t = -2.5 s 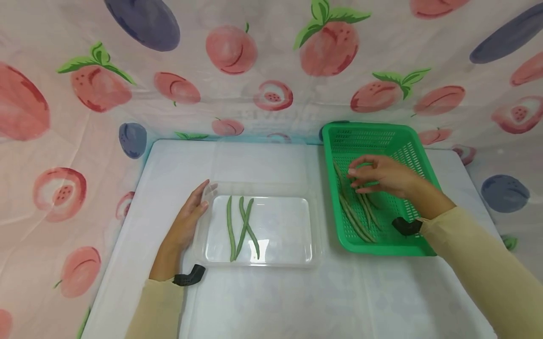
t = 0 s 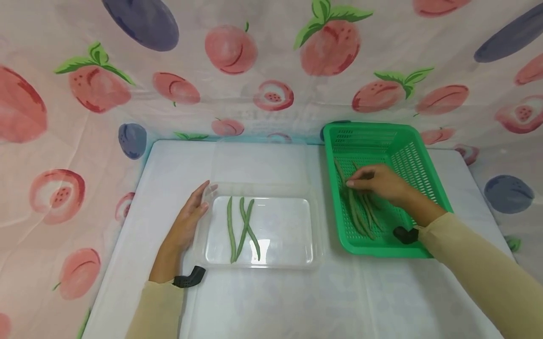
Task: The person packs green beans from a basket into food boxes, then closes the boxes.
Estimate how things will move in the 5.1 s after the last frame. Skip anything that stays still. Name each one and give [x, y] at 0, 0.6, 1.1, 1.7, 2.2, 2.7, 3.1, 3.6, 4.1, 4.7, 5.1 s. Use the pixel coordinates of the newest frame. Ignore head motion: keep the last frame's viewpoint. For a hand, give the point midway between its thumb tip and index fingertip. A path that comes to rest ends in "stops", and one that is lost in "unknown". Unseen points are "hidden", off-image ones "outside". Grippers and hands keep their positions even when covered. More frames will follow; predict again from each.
green bean: [354, 210] [359, 188] [358, 188] [335, 189] [325, 198] [319, 201] [311, 202] [302, 203] [294, 207] [292, 203] [290, 202]
right hand: [348, 184] [360, 163] [360, 156] [334, 167] [321, 174] [311, 175] [303, 177] [295, 183] [287, 197] [286, 191] [284, 189]

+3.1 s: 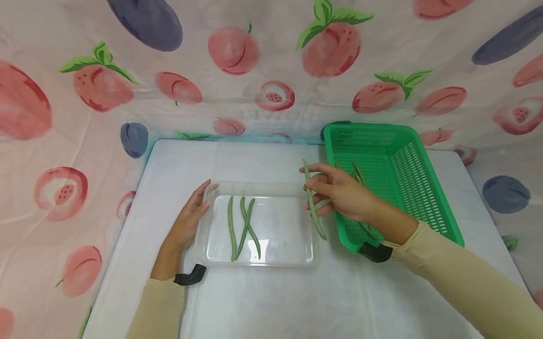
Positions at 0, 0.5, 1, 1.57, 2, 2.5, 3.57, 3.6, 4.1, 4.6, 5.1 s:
green bean: [311, 201] [303, 202] [295, 206] [293, 202] [291, 201] [285, 201] [273, 212] [270, 213] [271, 226] stops
right hand: [304, 176] [296, 182] [288, 196] [287, 190] [286, 188] [281, 188] [272, 197] [272, 197] [290, 184] [333, 164] [362, 154]

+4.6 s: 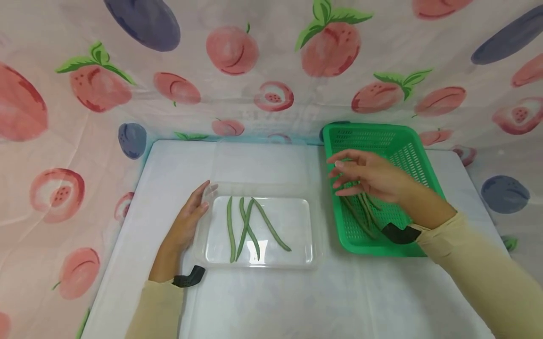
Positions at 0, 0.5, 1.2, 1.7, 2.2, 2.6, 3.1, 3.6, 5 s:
right hand: [332, 165] [361, 155] [363, 167] [362, 169] [359, 173] [357, 178] [357, 178] [360, 173] [358, 170]

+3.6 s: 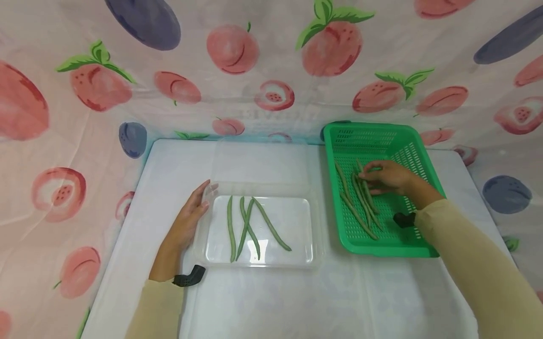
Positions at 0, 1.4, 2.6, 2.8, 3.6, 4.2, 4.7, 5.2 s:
green bean: [367, 188] [364, 184] [335, 192] [330, 194] [301, 204] [284, 204] [276, 207] [272, 209]
right hand: [360, 173] [359, 170] [330, 176] [324, 178] [294, 189] [279, 190] [270, 192] [267, 195]

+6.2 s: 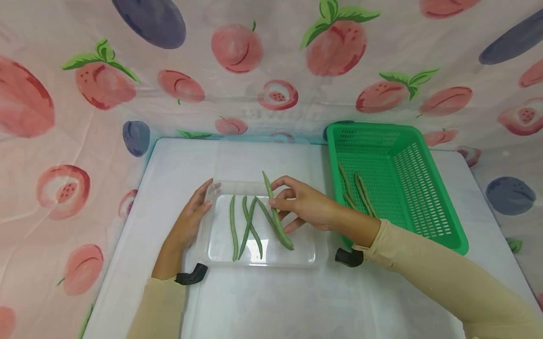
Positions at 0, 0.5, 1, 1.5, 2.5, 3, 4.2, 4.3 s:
green bean: [274, 211] [259, 226] stops
right hand: [270, 196] [275, 193] [309, 170] [347, 154] [348, 167] stops

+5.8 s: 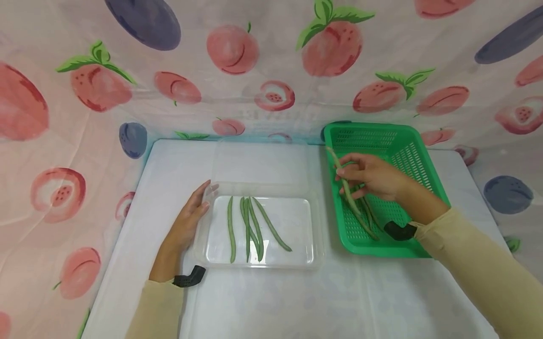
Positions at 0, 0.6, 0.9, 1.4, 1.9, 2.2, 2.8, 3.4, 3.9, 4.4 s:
green bean: [344, 183] [332, 188] [324, 191] [316, 198] [308, 202] [302, 207] [290, 210] [281, 210] stops
right hand: [338, 170] [325, 181] [320, 187] [310, 191] [302, 193] [295, 198] [285, 201] [275, 202] [272, 201] [272, 199]

